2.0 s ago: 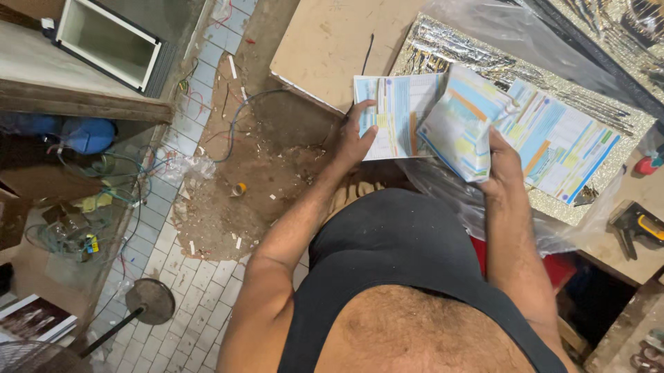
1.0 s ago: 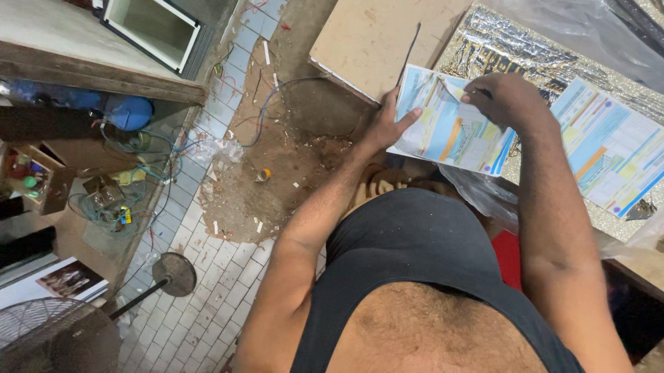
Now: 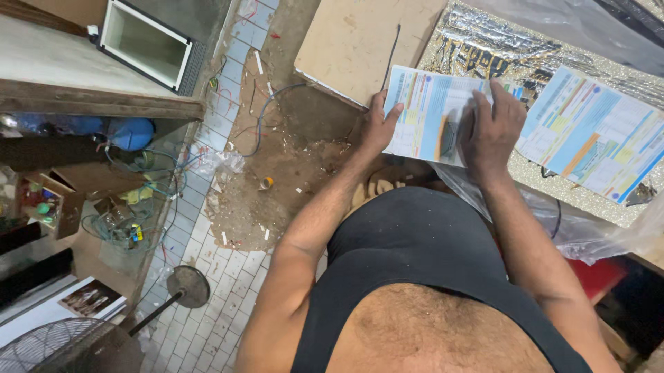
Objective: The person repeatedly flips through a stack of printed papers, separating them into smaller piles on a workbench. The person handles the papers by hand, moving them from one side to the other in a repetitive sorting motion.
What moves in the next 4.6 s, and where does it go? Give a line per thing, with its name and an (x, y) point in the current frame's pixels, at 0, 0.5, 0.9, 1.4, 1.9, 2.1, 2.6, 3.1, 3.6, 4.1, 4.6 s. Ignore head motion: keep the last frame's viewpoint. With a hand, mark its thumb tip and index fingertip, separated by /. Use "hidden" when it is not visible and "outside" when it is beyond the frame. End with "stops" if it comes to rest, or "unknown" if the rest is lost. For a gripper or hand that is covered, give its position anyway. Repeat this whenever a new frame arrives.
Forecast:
stack of printed papers: (444, 117) (448, 117) (450, 121) (451, 120) (447, 126) (453, 132) (475, 131) (472, 131) (463, 149) (461, 165) (449, 147)
printed paper sheet: (591, 135) (591, 135) (591, 135) (591, 135) (591, 135) (591, 135) (591, 135) (591, 135) (591, 135) (591, 135) (663, 165)
left hand: (399, 106)/(389, 94) (380, 124)/(375, 117) (387, 163)/(387, 138) (388, 156)/(375, 148) (392, 147)/(386, 121) (395, 152)/(393, 117) (398, 139)/(397, 111) (413, 127)/(412, 117) (398, 147)/(396, 117) (397, 158)/(401, 124) (400, 152)/(394, 126)
right hand: (468, 107)/(478, 93) (444, 126)/(467, 96) (445, 130)/(466, 96) (445, 130)/(468, 99) (446, 134)/(470, 103) (469, 134)/(511, 104) (512, 155)/(516, 144) (498, 149)/(502, 147) (510, 169)/(515, 152) (567, 140)/(550, 152) (567, 137)/(555, 144)

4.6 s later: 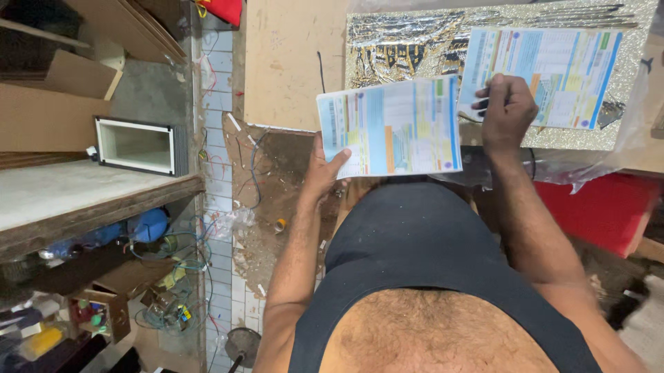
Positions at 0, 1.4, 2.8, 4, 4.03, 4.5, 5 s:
stack of printed papers: (392, 126) (403, 107) (401, 111) (421, 91) (420, 89) (429, 97) (433, 100)
printed paper sheet: (542, 78) (553, 66) (394, 108) hidden hidden hidden hidden
left hand: (348, 149)/(336, 127) (364, 139)/(340, 109) (357, 130)/(347, 110) (366, 111)/(361, 99) (365, 110)/(361, 99) (363, 116)/(361, 104) (368, 139)/(358, 105)
right hand: (488, 76)/(486, 86) (493, 107)/(491, 88) (391, 145)/(392, 130) (460, 100)/(458, 98) (465, 97)/(461, 96) (459, 107)/(466, 99) (469, 125)/(471, 104)

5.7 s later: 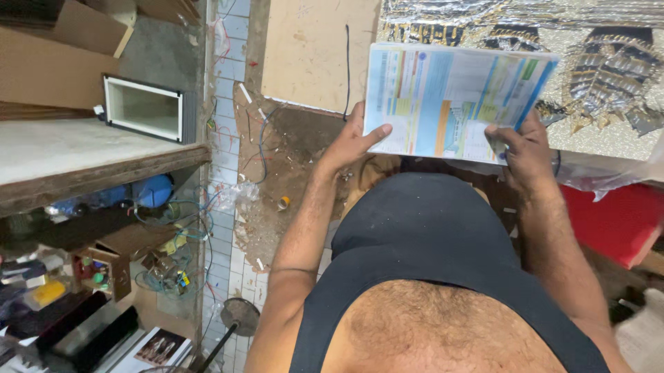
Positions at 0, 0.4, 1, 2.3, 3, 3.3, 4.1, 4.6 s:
stack of printed papers: (456, 102) (440, 104) (405, 75) (308, 93) (312, 96) (314, 89) (394, 102) (412, 94)
printed paper sheet: hidden hidden hidden (416, 62) (437, 58) (447, 57) (415, 57) (409, 93)
gold glitter panel with leaf design: (529, 73) (529, 73) (507, 69) hidden hidden hidden hidden hidden
left hand: (388, 126)/(380, 100) (388, 129)/(386, 104) (367, 123)/(359, 105) (297, 160)/(285, 146) (287, 147)/(284, 132) (287, 140)/(282, 123) (360, 121)/(350, 95) (365, 115)/(364, 96)
right hand: (491, 131)/(500, 103) (494, 128)/(496, 109) (599, 145)/(626, 147) (642, 37)/(658, 29) (409, 99)/(416, 78) (406, 104)/(423, 78) (407, 101)/(408, 95) (391, 137)/(385, 116)

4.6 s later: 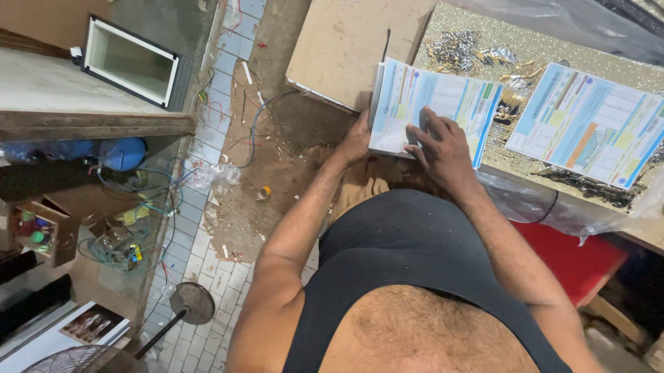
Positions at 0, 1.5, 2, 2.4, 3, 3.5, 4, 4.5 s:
stack of printed papers: (434, 114) (436, 117) (433, 117) (431, 121) (465, 146) (476, 116) (477, 135) (468, 141)
printed paper sheet: (587, 124) (611, 119) (432, 107) (428, 120) hidden hidden hidden hidden
left hand: (384, 123)/(385, 104) (387, 124)/(394, 112) (389, 123)/(387, 123) (390, 112)/(374, 95) (406, 132)/(402, 117) (409, 128)/(411, 101) (422, 127)/(425, 116) (420, 143)/(421, 135)
right hand: (410, 150)/(411, 128) (551, 132)/(553, 134) (404, 152)/(412, 132) (472, 140)/(487, 138) (501, 153)/(514, 142) (498, 153)/(510, 148) (499, 153)/(503, 151) (517, 169)/(516, 166)

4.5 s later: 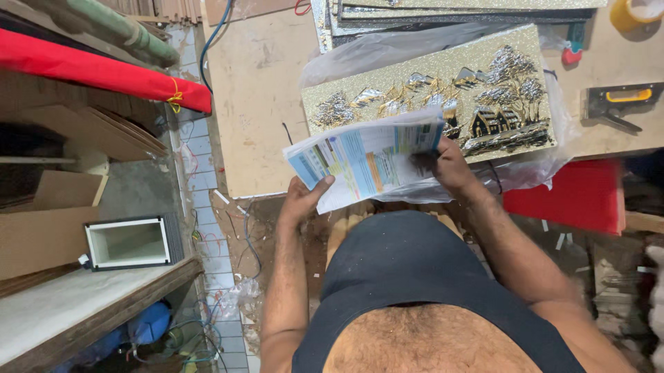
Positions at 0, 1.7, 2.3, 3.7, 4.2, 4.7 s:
stack of printed papers: (365, 157) (237, 202) (234, 202) (334, 149) (336, 151) (335, 156)
printed paper sheet: hidden (316, 134) (330, 124) (333, 150) (334, 151) hidden
left hand: (330, 180)/(331, 172) (252, 243)/(253, 236) (245, 245)/(248, 225) (313, 192)/(296, 185) (305, 191)/(298, 182) (305, 185)/(286, 175)
right hand: (414, 156)/(413, 154) (438, 60)/(448, 47) (327, 155)/(322, 141) (335, 178)/(322, 172) (334, 175)/(324, 165) (351, 163)/(348, 150)

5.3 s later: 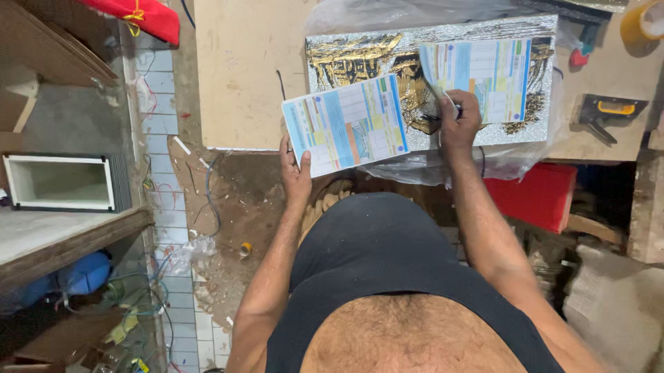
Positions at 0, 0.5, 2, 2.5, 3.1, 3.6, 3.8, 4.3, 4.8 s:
stack of printed papers: (345, 124) (347, 123) (380, 134) (374, 118) (371, 123) (379, 130) (356, 131) (255, 142) (209, 159)
printed paper sheet: (477, 81) (323, 119) hidden hidden hidden hidden hidden hidden hidden
silver panel with gold houses: (431, 88) (431, 88) (431, 88) (431, 88) (431, 88) (431, 88) (411, 90) (394, 97) (439, 30)
left hand: (307, 153)/(291, 136) (298, 155)/(305, 147) (319, 149)/(308, 138) (325, 138)/(317, 126) (327, 139)/(317, 123) (347, 168)/(326, 136) (327, 173)/(303, 151) (266, 195)/(242, 192) (232, 214)/(214, 209)
right hand: (445, 96)/(449, 98) (322, 190)/(314, 163) (410, 137)/(416, 101) (405, 137)/(409, 124) (409, 133)/(412, 124) (432, 136)/(428, 116) (482, 116)/(502, 104) (491, 128)/(512, 120) (532, 77)/(517, 57)

